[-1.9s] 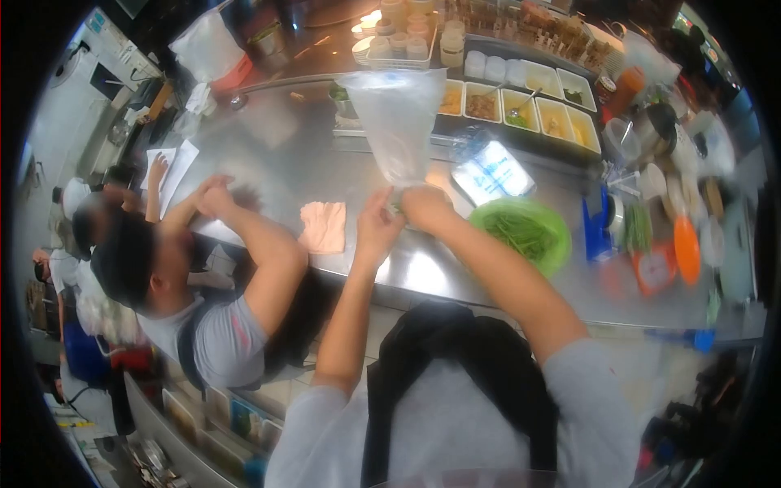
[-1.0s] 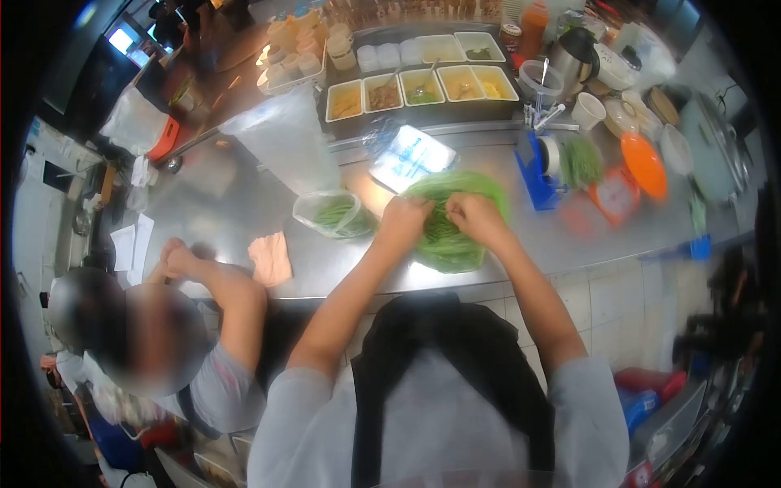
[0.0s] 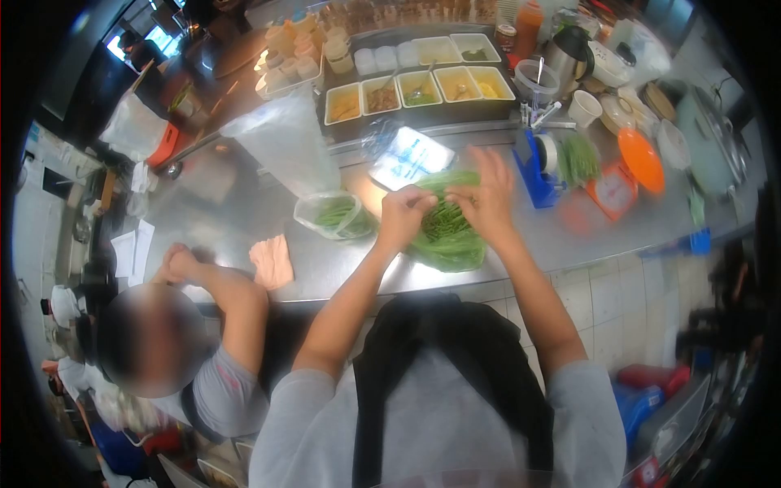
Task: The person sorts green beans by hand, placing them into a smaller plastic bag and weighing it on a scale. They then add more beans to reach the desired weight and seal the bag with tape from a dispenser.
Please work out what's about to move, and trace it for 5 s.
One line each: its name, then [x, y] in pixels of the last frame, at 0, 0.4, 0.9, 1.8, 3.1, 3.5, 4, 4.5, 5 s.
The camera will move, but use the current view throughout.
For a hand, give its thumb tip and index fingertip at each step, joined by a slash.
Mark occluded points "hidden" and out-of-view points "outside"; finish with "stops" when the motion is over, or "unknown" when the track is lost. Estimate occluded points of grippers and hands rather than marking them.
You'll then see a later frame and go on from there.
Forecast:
bunch of green beans: [469, 190] [483, 184] [447, 194] [463, 200] [482, 179] [505, 185] [459, 190] [473, 181] [493, 192]
left hand: [432, 199]/[431, 198] [431, 208]/[430, 205] [425, 190]/[427, 196] [446, 199]/[446, 199] [444, 204]/[443, 200] [469, 215]/[467, 207] [426, 185]/[428, 183] [433, 202]/[433, 206] [468, 195]/[470, 194]
right hand: [454, 195]/[454, 184] [463, 186]/[463, 177] [435, 202]/[434, 194] [460, 183]/[456, 183] [457, 179]/[460, 181] [503, 167]/[499, 167] [446, 197]/[444, 186] [448, 185]/[453, 178] [491, 174]/[493, 172]

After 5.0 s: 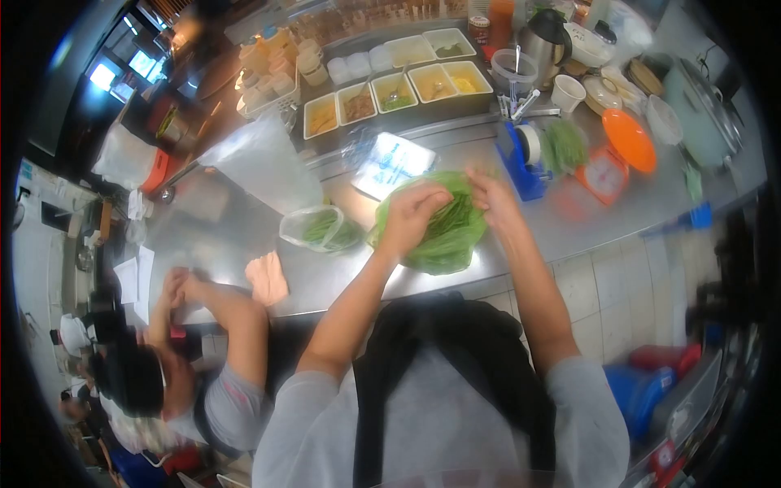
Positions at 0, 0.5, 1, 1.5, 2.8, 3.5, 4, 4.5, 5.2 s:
bunch of green beans: [475, 190] [466, 192] [422, 201] [450, 199] [459, 198] [436, 195] [434, 201] [473, 179] [483, 185]
left hand: [444, 198]/[447, 196] [444, 190]/[442, 183] [393, 195]/[401, 198] [429, 201]/[431, 195] [420, 208]/[420, 206] [409, 202]/[410, 198] [412, 210]/[410, 206] [429, 202]/[429, 200] [432, 210]/[432, 207]
right hand: [470, 173]/[472, 170] [452, 194]/[451, 185] [410, 208]/[411, 198] [446, 180]/[440, 181] [450, 179]/[443, 181] [423, 207]/[424, 199] [430, 207]/[428, 203] [450, 178]/[448, 179] [458, 188]/[458, 187]

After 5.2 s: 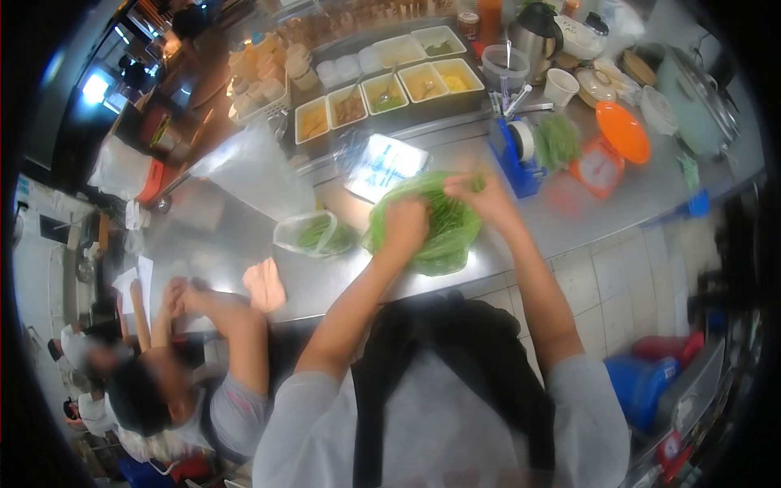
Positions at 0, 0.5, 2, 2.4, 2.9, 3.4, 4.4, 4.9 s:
bunch of green beans: [476, 184] [437, 196] [444, 193] [430, 197] [424, 199] [461, 183] [471, 174] [434, 204]
left hand: [426, 211]/[426, 208] [400, 214]/[399, 209] [411, 224]/[409, 223] [404, 209]/[400, 198] [402, 198]/[399, 195] [420, 204]/[420, 197] [424, 211]/[424, 206] [402, 217]/[397, 213]
right hand: [450, 189]/[451, 187] [441, 203]/[432, 197] [426, 200]/[425, 190] [438, 202]/[423, 193] [432, 199]/[418, 194] [443, 183]/[436, 171] [444, 180]/[449, 169] [439, 211]/[442, 197]

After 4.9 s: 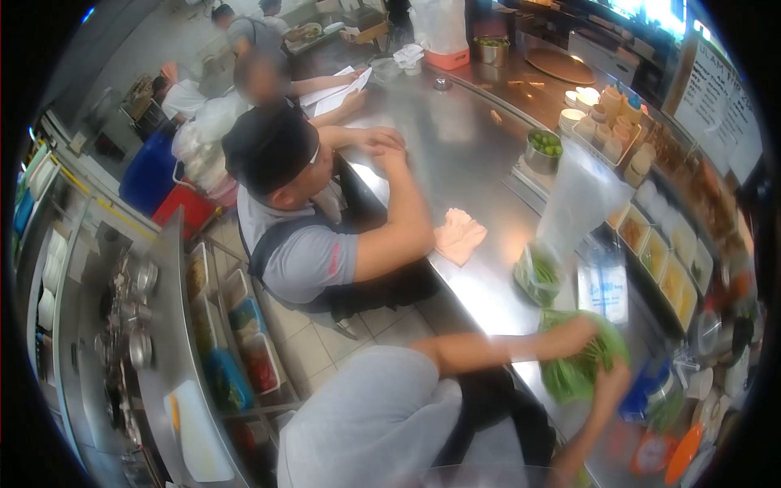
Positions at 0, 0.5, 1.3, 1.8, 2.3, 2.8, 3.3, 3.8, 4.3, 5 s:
bunch of green beans: [604, 357] [602, 362] [608, 372] [628, 382] [628, 373] [626, 380] [630, 376] [606, 368] [625, 373] [616, 381]
left hand: [592, 343]/[592, 337] [584, 346]/[583, 343] [604, 367]/[594, 370] [586, 352]/[585, 349] [613, 344]/[614, 349] [594, 358]/[592, 354] [585, 353]/[586, 353] [595, 341]/[596, 342] [596, 361]/[599, 354] [609, 385]/[603, 391]
right hand: [600, 364]/[611, 360] [597, 367]/[607, 362] [597, 364]/[603, 362] [627, 364]/[632, 359] [629, 357]/[624, 356] [621, 366]/[623, 363] [622, 362]/[627, 361] [600, 365]/[607, 358] [621, 357]/[621, 357] [626, 365]/[621, 361]

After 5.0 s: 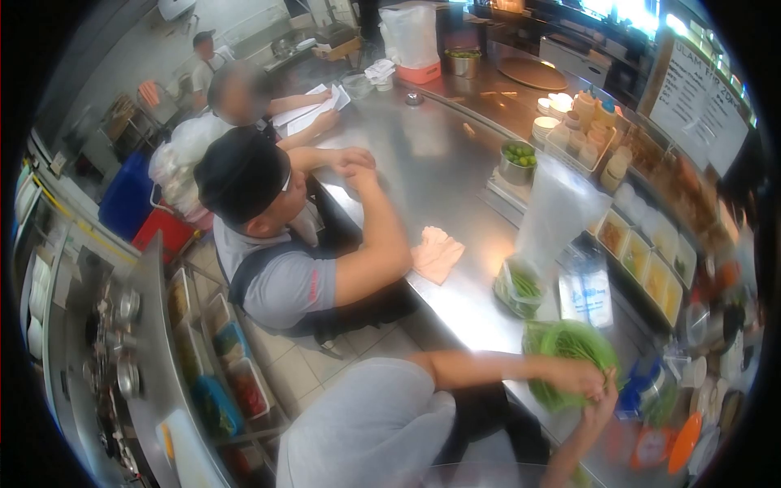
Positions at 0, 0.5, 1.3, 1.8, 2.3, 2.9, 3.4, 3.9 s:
bunch of green beans: [605, 384] [586, 395] [602, 374] [600, 375] [613, 379] [594, 369] [614, 393] [597, 371]
left hand: [598, 392]/[593, 396] [584, 369]/[586, 366] [597, 350]/[594, 346] [589, 351]/[586, 348] [592, 359]/[592, 359] [584, 349]/[586, 347] [577, 359]/[580, 352] [568, 360]/[570, 359]
right hand: [614, 368]/[608, 364] [599, 388]/[594, 382] [592, 364]/[596, 358] [595, 366]/[600, 360] [607, 364]/[608, 361] [591, 363]/[597, 357] [631, 373]/[628, 366] [590, 368]/[596, 358]

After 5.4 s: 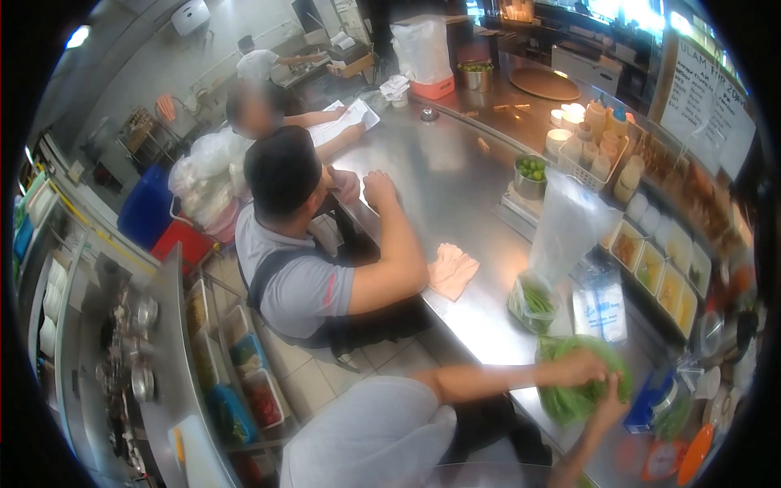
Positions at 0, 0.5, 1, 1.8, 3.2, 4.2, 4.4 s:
bunch of green beans: [620, 388] [598, 385] [627, 394] [612, 379] [624, 388] [627, 375] [649, 393]
left hand: [599, 377]/[602, 371] [583, 371]/[588, 370] [590, 373]/[599, 367] [598, 370]/[606, 359] [608, 370]/[610, 373] [612, 356]/[611, 363] [598, 365]/[596, 362]
right hand: [613, 375]/[617, 371] [597, 383]/[601, 378] [629, 380]/[627, 376] [606, 372]/[609, 366] [620, 375]/[621, 371] [623, 364]/[622, 364] [645, 373]/[640, 369]

